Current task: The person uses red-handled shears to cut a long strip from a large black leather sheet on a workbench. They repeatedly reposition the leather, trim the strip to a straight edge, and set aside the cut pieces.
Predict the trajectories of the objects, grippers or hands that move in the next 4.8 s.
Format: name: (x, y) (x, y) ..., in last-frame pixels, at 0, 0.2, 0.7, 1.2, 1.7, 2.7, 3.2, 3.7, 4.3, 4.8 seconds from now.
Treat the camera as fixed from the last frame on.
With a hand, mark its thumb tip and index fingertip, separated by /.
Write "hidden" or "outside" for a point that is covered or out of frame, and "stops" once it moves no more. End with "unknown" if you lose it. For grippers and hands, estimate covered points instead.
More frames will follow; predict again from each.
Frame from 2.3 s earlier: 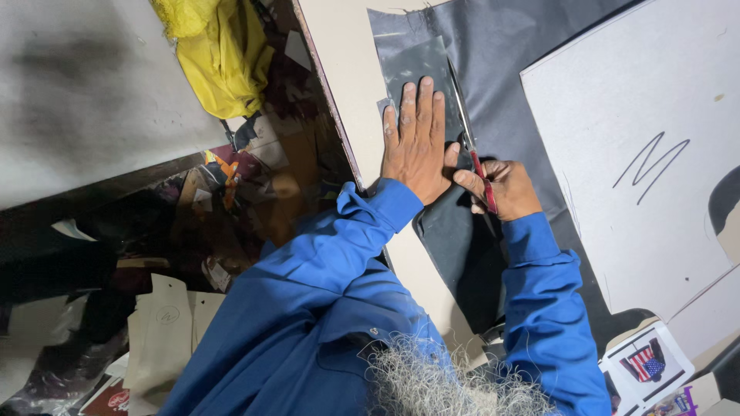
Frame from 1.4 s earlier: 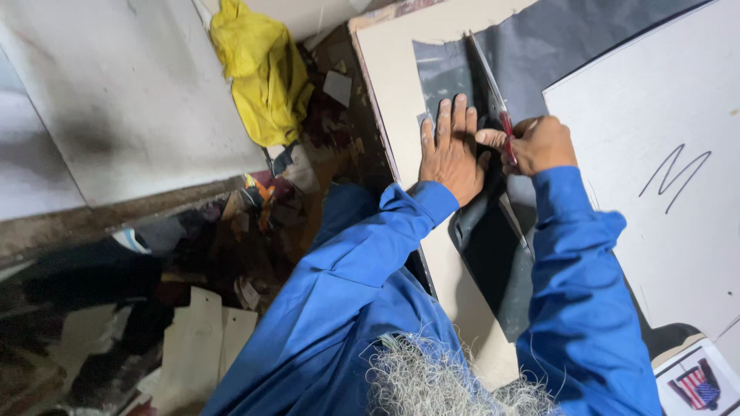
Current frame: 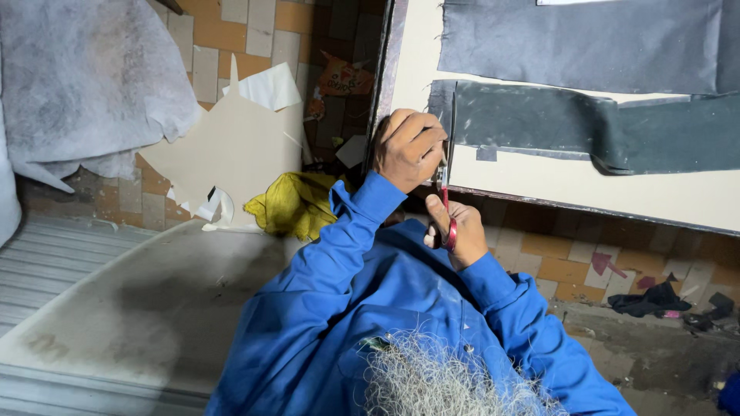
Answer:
red-handled shears: (444, 176) (447, 173) (535, 215) outside outside outside outside outside outside outside
long dark leather strip: (590, 125) (603, 130) (627, 133) (624, 129) (610, 134) (592, 141) (610, 145) (626, 145) stops
small black leather offcut: (441, 98) (443, 99) hidden hidden hidden (420, 164) (420, 164) (420, 164) (420, 164) hidden
left hand: (436, 139)/(443, 134) (438, 142)/(443, 137) (457, 122)/(455, 89) (464, 117)/(456, 101) (432, 122)/(414, 106) (399, 91)/(393, 88) (404, 93)/(394, 89) (492, 120)/(486, 109) (717, 212)/(708, 208) (717, 227)/(707, 224)
right hand: (434, 198)/(434, 222) (433, 188)/(432, 212) (501, 239)/(500, 251) (691, 240)/(680, 252) outside outside outside outside outside outside

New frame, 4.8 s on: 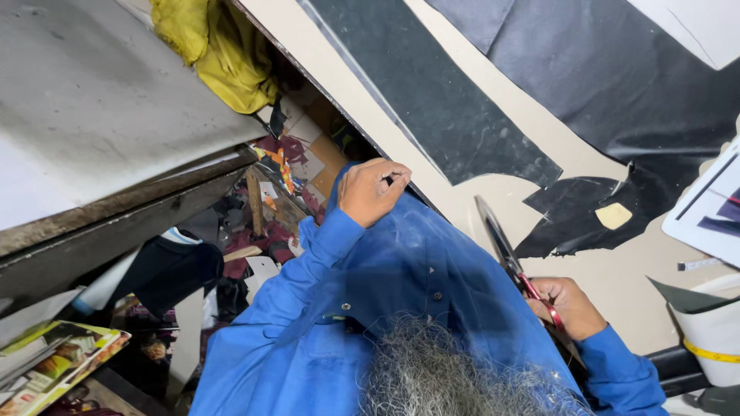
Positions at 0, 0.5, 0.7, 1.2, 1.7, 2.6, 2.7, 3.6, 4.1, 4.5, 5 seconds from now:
red-handled shears: (515, 268) (488, 228) (483, 226) (481, 226) (469, 211) (437, 173) (433, 168) (391, 121) (362, 81) (357, 81) (344, 62)
long dark leather strip: (422, 81) (433, 90) (433, 92) (431, 90) (426, 84) (407, 60) (408, 60) (388, 41) (373, 9) outside outside
left hand: (405, 176)/(406, 175) (437, 171)/(438, 171) (437, 170)/(439, 172) (437, 168)/(437, 175) (439, 171)/(440, 173) (438, 177)/(439, 178) (437, 178)/(440, 180) (435, 183)/(435, 186) (440, 182)/(440, 182) (438, 187)/(436, 192) (440, 183)/(441, 185)
right hand: (525, 305)/(517, 299) (511, 256)/(508, 261) (503, 257)/(510, 262) (497, 258)/(501, 264) (484, 243)/(486, 250) (453, 204)/(466, 219) (451, 196)/(463, 214) (416, 147)/(429, 171) (391, 106)/(408, 131) (379, 123)/(406, 137) (372, 82)/(392, 109)

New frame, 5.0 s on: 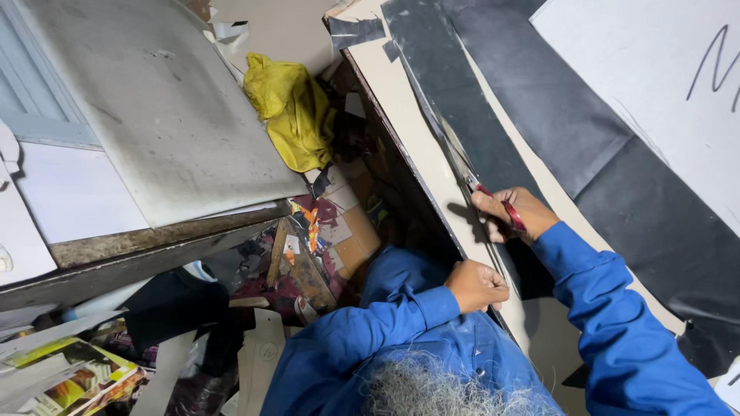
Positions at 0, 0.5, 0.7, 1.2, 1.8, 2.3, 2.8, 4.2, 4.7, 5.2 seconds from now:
red-handled shears: (472, 181) (458, 150) (454, 152) (441, 127) (430, 108) (424, 91) (416, 78) outside stops
long dark leather strip: (468, 116) (475, 120) (472, 118) (468, 104) (467, 95) (466, 86) (460, 73) (483, 178) (484, 162) (495, 191)
white paper pattern marked M: (676, 81) (676, 81) (676, 81) (676, 81) (676, 81) (676, 81) (676, 81) (676, 81) (676, 81) outside
left hand: (507, 293)/(506, 294) (507, 296)/(506, 298) (508, 295)/(506, 296) (504, 294)/(504, 295) (503, 298)/(501, 296) (502, 296)/(501, 296) (501, 301)/(499, 299) (408, 27)/outside (407, 32)/outside (407, 44)/(458, 7)
right hand: (476, 197)/(486, 221) (468, 168)/(474, 194) (454, 173)/(468, 195) (443, 146)/(457, 169) (431, 125)/(450, 150) (420, 117)/(447, 139) (415, 98)/(439, 123) (642, 395)/(654, 399) (569, 287)/(591, 290) (733, 220)/outside

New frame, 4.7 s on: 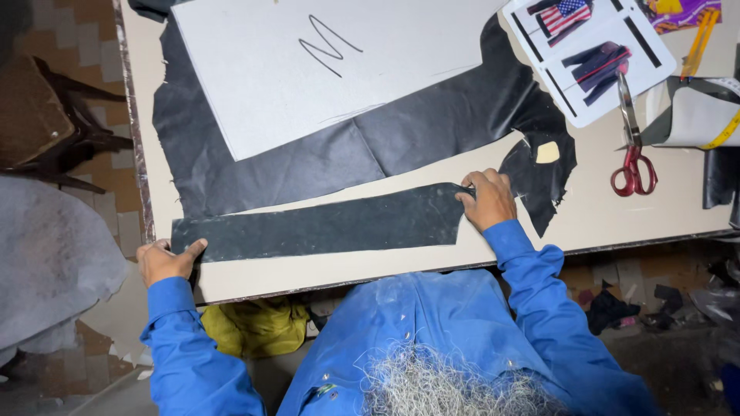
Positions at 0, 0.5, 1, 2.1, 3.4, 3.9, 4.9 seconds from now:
long dark leather strip: (330, 226) (357, 226) (357, 226) (357, 226) (545, 180) (511, 178) (438, 172)
large black leather sheet: (364, 141) (364, 141) (364, 141) (347, 99) (378, 127) (361, 112) (361, 112)
white paper pattern marked M: (335, 58) (332, 53) (375, 42) (566, 27) stops
left hand: (205, 243)/(167, 245) (212, 250)/(202, 203) (210, 253)/(205, 201) (198, 195)/(181, 201) (247, 216)/(218, 204) (452, 222)/(443, 194) (295, 241)/(292, 226)
right hand: (459, 199)/(467, 184) (448, 63)/(496, 37) (523, 11)/(525, 10) (544, 150)/(559, 151) (495, 186)/(495, 177) (507, 118)/(511, 107) (570, 100)/(575, 82)

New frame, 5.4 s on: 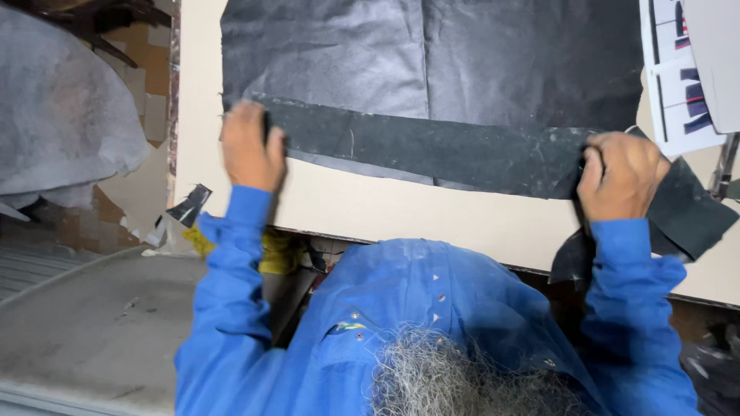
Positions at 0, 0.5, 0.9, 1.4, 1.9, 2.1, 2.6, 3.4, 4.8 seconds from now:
red-handled shears: (723, 176) hidden hidden hidden hidden hidden hidden hidden (513, 277)
curved dark leather piece: (688, 208) outside outside (736, 152) (729, 154) stops
left hand: (288, 139)/(270, 109) (343, 184)/(332, 146) (325, 190)/(311, 154) (316, 183)/(303, 148) (315, 183)/(301, 149) (314, 186)/(300, 152) (314, 180)/(296, 145) (348, 170)/(337, 141) (517, 155)/(551, 131)
right hand: (590, 163)/(592, 152) outside (543, 200)/(557, 180) (535, 197)/(551, 179) (541, 191)/(550, 174) (543, 200)/(554, 182) (534, 205)/(551, 185) (670, 222)/(709, 213) (505, 307)/(495, 317)

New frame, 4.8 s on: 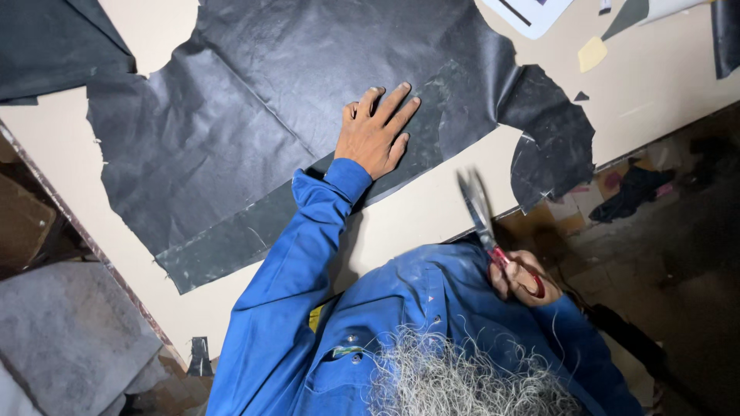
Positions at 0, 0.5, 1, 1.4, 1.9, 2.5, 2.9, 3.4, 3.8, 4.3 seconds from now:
red-handled shears: (486, 237) (461, 210) (449, 211) (434, 201) (413, 185) (416, 143) (418, 135) (488, 127) (517, 108) (512, 103)
right hand: (499, 267)/(499, 278) (456, 233)/(462, 248) (440, 229)/(443, 246) (419, 217)/(422, 237) (399, 188)/(396, 210) (401, 149)/(394, 172) (404, 140)/(394, 161) (493, 141)/(494, 166) (524, 138)/(548, 148) (523, 132)/(543, 142)

